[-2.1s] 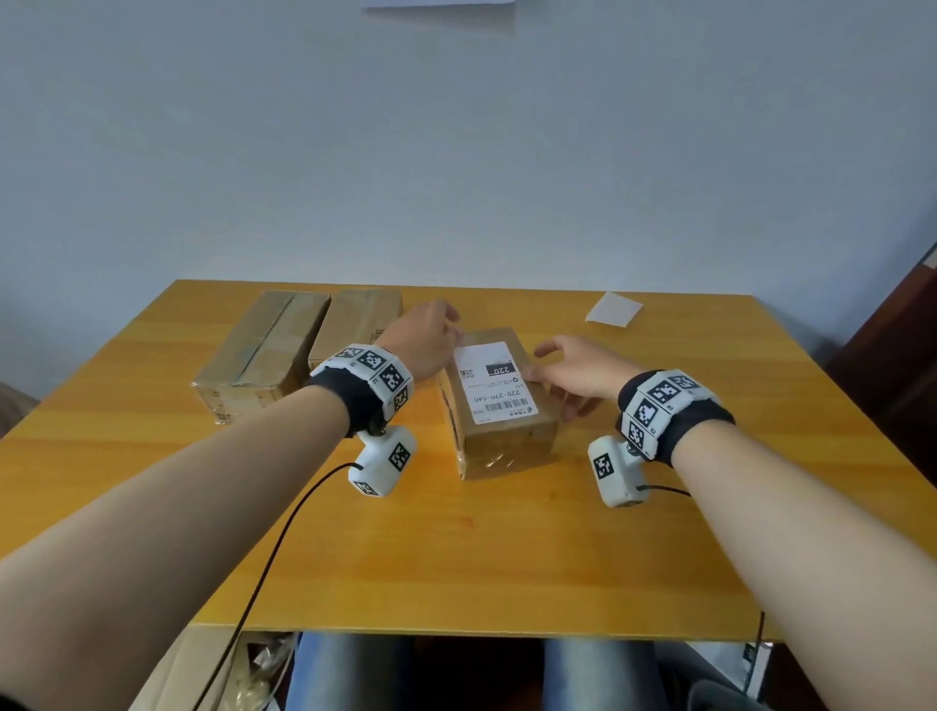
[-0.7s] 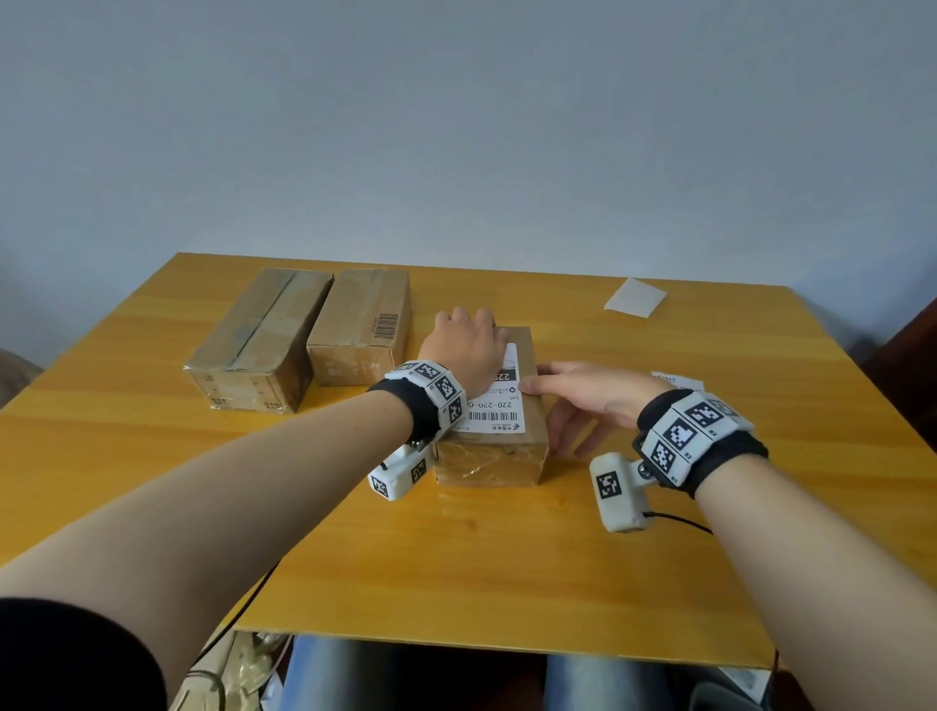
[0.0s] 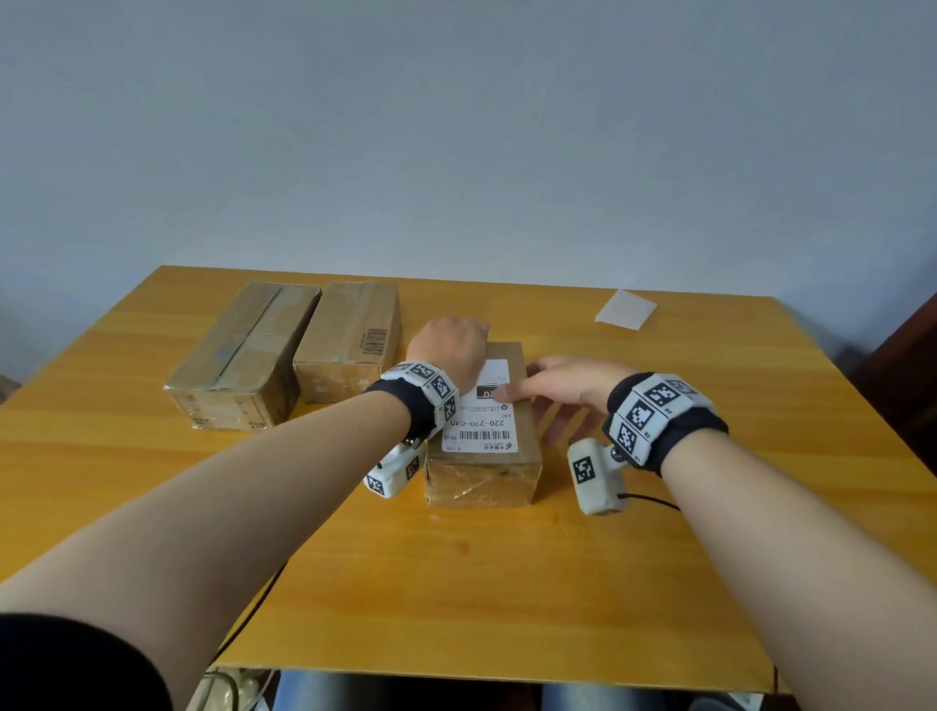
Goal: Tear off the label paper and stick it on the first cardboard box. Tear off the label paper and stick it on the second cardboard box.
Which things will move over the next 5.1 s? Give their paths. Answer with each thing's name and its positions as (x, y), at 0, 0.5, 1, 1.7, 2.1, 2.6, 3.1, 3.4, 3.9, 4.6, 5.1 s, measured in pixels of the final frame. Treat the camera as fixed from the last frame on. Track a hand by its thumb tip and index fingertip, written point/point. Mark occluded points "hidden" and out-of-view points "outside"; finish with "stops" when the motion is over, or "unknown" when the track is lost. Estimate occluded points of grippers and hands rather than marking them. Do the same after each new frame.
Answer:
cardboard box with 220 label: (485, 425) (478, 407) (473, 398) (472, 425) (483, 456) (513, 453) (534, 347) (537, 288) (534, 254) (543, 302) (543, 302)
cardboard box with printed barcode: (348, 340) (348, 340) (348, 340) (348, 340) (348, 340) (348, 340) (348, 340) (348, 340) (348, 340) (362, 325) (505, 426)
left hand: (475, 328)/(468, 344) (472, 314)/(464, 324) (463, 312)/(465, 323) (498, 352)/(465, 372) (442, 354)/(430, 360) (463, 377)/(446, 414) (498, 333)/(495, 359) (508, 299)/(506, 325) (512, 273)/(509, 295) (417, 348)/(398, 334) (531, 393)/(516, 405)
right hand: (490, 398)/(513, 398) (489, 401)/(510, 400) (489, 367)/(500, 373) (503, 351)/(513, 375) (553, 368)/(559, 416) (548, 361)/(563, 349) (547, 354)/(567, 332) (556, 309)/(552, 305) (558, 275)/(549, 272) (615, 362)/(637, 364) (642, 424)/(660, 423)

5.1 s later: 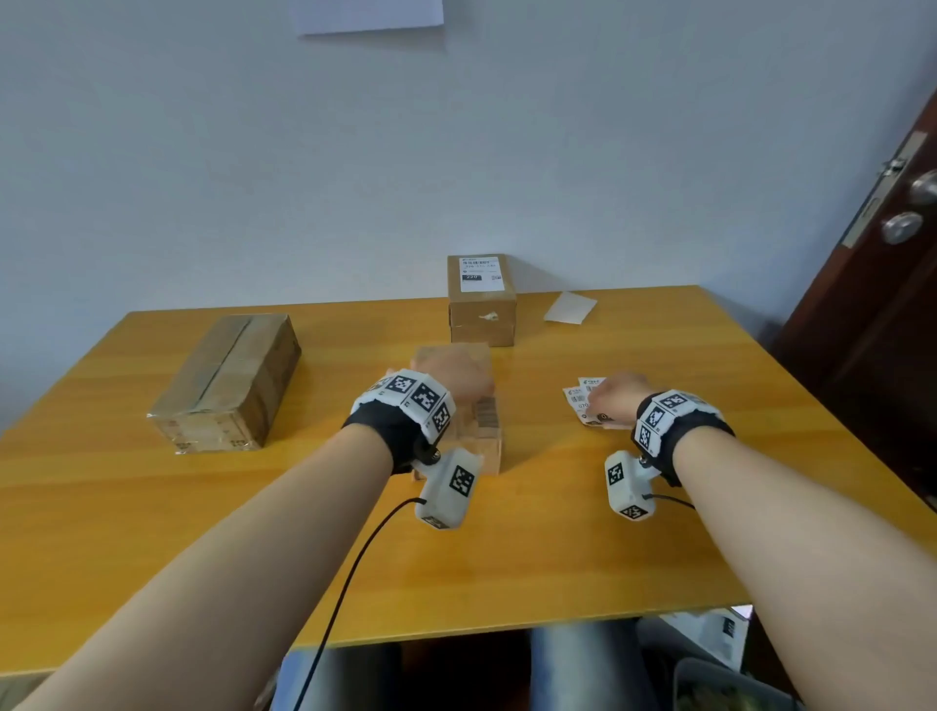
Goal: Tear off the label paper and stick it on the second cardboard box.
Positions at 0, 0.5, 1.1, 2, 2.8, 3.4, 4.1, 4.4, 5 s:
white 070 shipping label: (597, 391) (615, 394) (518, 288) (441, 259) (427, 266) (427, 291) stops
left hand: (484, 381)/(473, 395) (468, 405)/(433, 364) (474, 303)/(461, 302) (418, 290)/(419, 294) (415, 287)/(400, 282) (440, 286)/(453, 290) (439, 284)/(451, 293) stops
right hand: (589, 403)/(606, 401) (604, 421)/(648, 381) (530, 276)/(526, 281) (466, 309)/(467, 312) (473, 287)/(473, 295) (445, 295)/(453, 298) stops

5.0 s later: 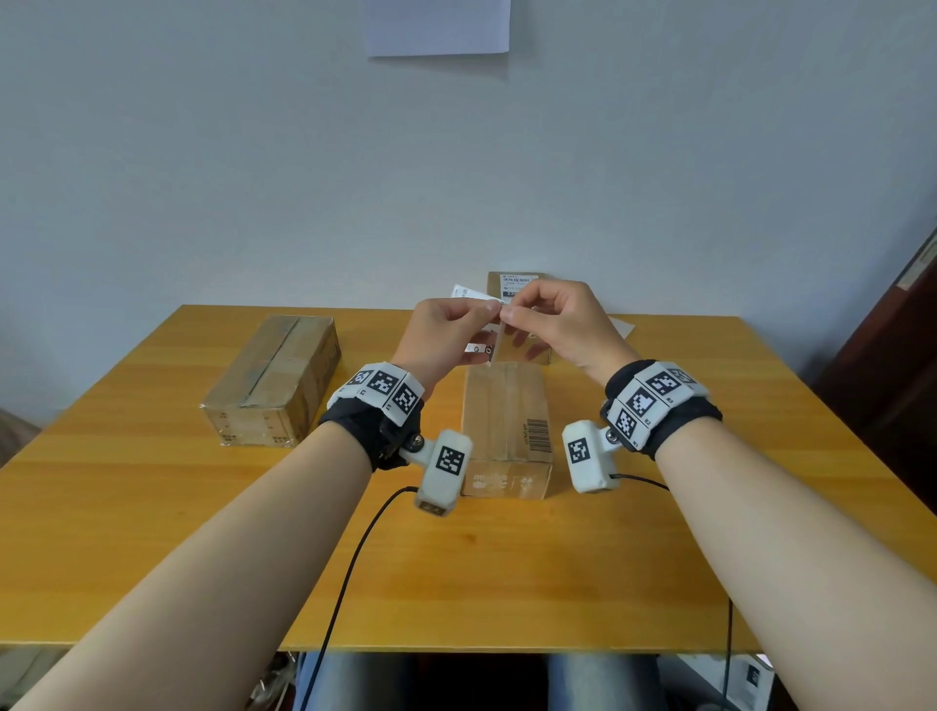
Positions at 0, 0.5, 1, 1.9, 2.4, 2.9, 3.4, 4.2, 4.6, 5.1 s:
white label backing paper: hidden hidden hidden hidden hidden hidden (498, 337) (508, 316) (509, 344) (506, 325)

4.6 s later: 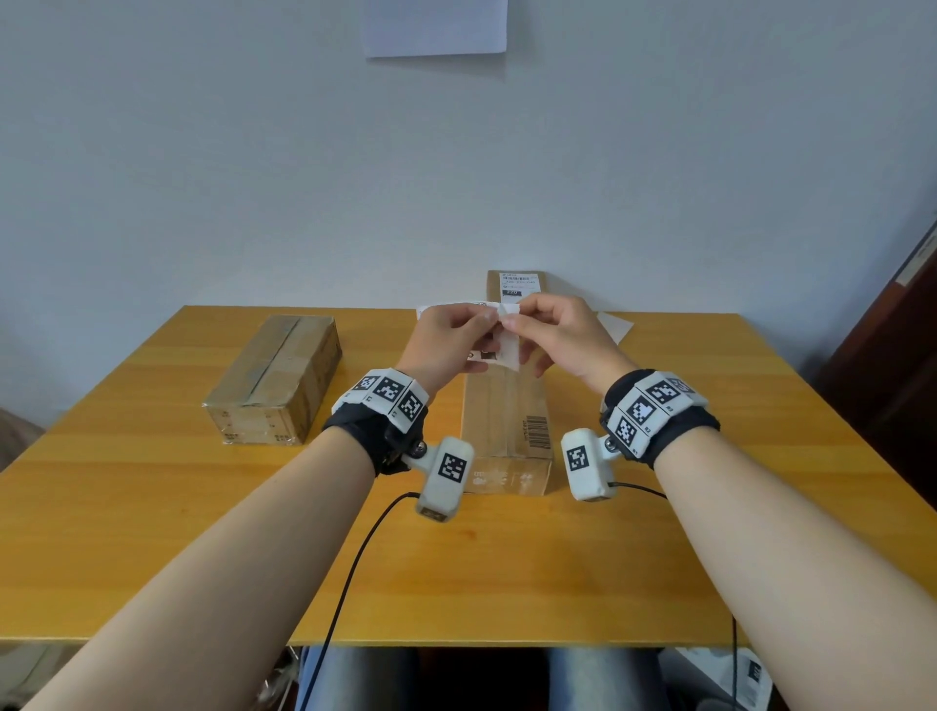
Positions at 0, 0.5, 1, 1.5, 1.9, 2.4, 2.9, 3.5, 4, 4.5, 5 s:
white 070 shipping label: (470, 315) (460, 305) (471, 297) (479, 300) (478, 308) (490, 332) (474, 335) (484, 338) (485, 338) (487, 331) (507, 315)
white label backing paper: (508, 342) (505, 323) (514, 311) (518, 317) (518, 327) (534, 328) (544, 330) (565, 339) (637, 355) (639, 358) (643, 361)
left hand: (487, 312)/(500, 324) (493, 311)/(500, 321) (489, 313)/(493, 323) (486, 323)/(490, 331) (480, 330)/(486, 337) (464, 325)/(468, 326) (453, 322)/(444, 326) (456, 321)/(460, 323) (459, 330)/(465, 322) (467, 324)/(458, 330) (527, 352)/(520, 353)
right hand: (504, 317)/(506, 324) (500, 323)/(514, 328) (525, 308)/(532, 312) (536, 313)/(537, 315) (542, 322)/(539, 322) (549, 324)/(546, 324) (563, 326)/(562, 327) (587, 337)/(585, 341) (652, 368)/(648, 373) (611, 326)/(609, 331) (510, 331)/(508, 321)

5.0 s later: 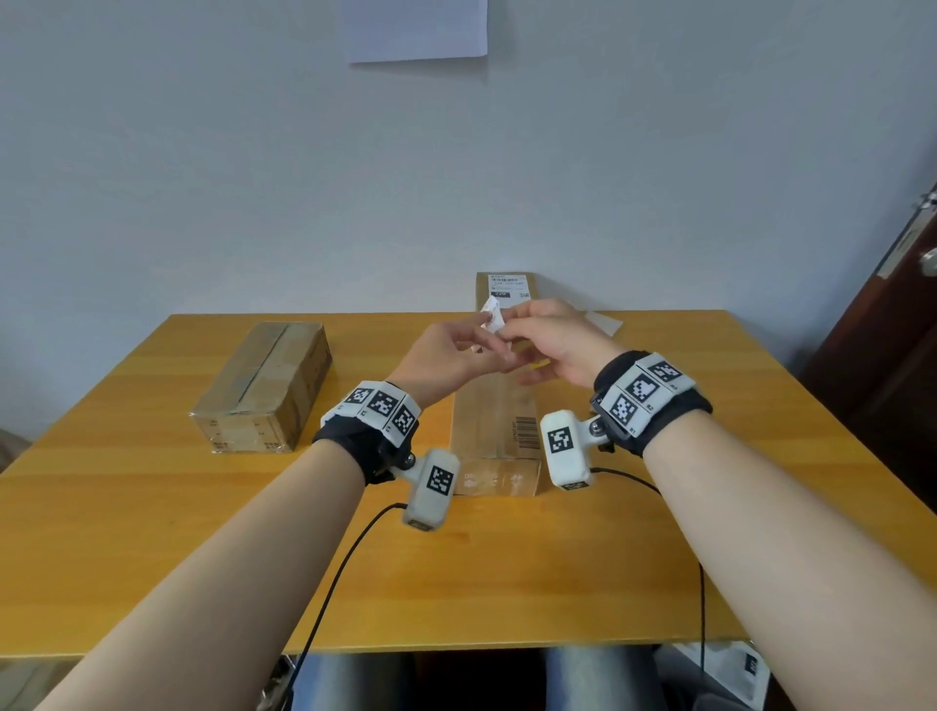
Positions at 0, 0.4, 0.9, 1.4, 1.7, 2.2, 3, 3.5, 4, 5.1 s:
white 070 shipping label: (493, 317) (494, 348) (501, 362) (498, 372) (495, 385) (494, 394) (496, 395) (497, 397) (497, 397) (502, 438)
left hand: (513, 353)/(507, 354) (471, 333)/(483, 331) (474, 330)/(491, 332) (476, 333)/(494, 338) (478, 349)/(495, 350) (481, 364)/(491, 363) (490, 373)/(497, 364) (492, 377)/(501, 367) (483, 392)/(484, 357) (487, 413)/(486, 377)
right hand: (497, 333)/(495, 323) (521, 356)/(525, 339) (521, 399)/(524, 385) (521, 417)/(514, 408) (522, 424)/(510, 418) (522, 429)/(510, 422) (518, 426)/(510, 420) (516, 423)/(509, 420) (520, 408)/(515, 416) (475, 388)/(497, 384)

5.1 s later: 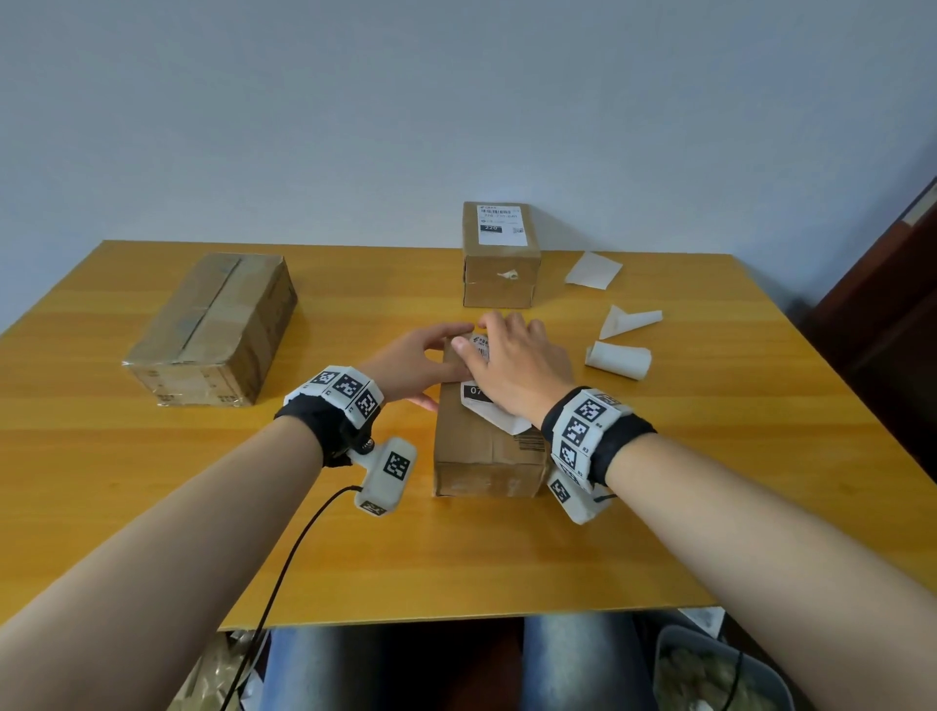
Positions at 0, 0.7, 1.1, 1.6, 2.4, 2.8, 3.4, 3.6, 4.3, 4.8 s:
cardboard box with printed barcode: (490, 418) (490, 418) (490, 418) (490, 418) (481, 407) (470, 438) (444, 424) (436, 434) (444, 434) (439, 427)
white 070 shipping label: (490, 394) (496, 396) (498, 391) (499, 388) (495, 386) (488, 390) (443, 371) (436, 384) (448, 405) (454, 406)
left hand: (475, 368)/(474, 326) (474, 375)/(466, 332) (472, 375)/(468, 333) (472, 375)/(468, 336) (444, 348)/(429, 344) (451, 382)/(418, 364) (417, 360)/(381, 334) (428, 378)/(396, 330) (447, 406)/(425, 326) (446, 409)/(426, 330)
right hand: (461, 339)/(486, 333) (465, 323)/(493, 348) (465, 312)/(498, 348) (472, 293)/(505, 332) (480, 282)/(483, 328) (477, 346)/(492, 328) (488, 344)/(512, 391) (497, 331)/(520, 370) (408, 350)/(435, 330) (419, 345)/(451, 332)

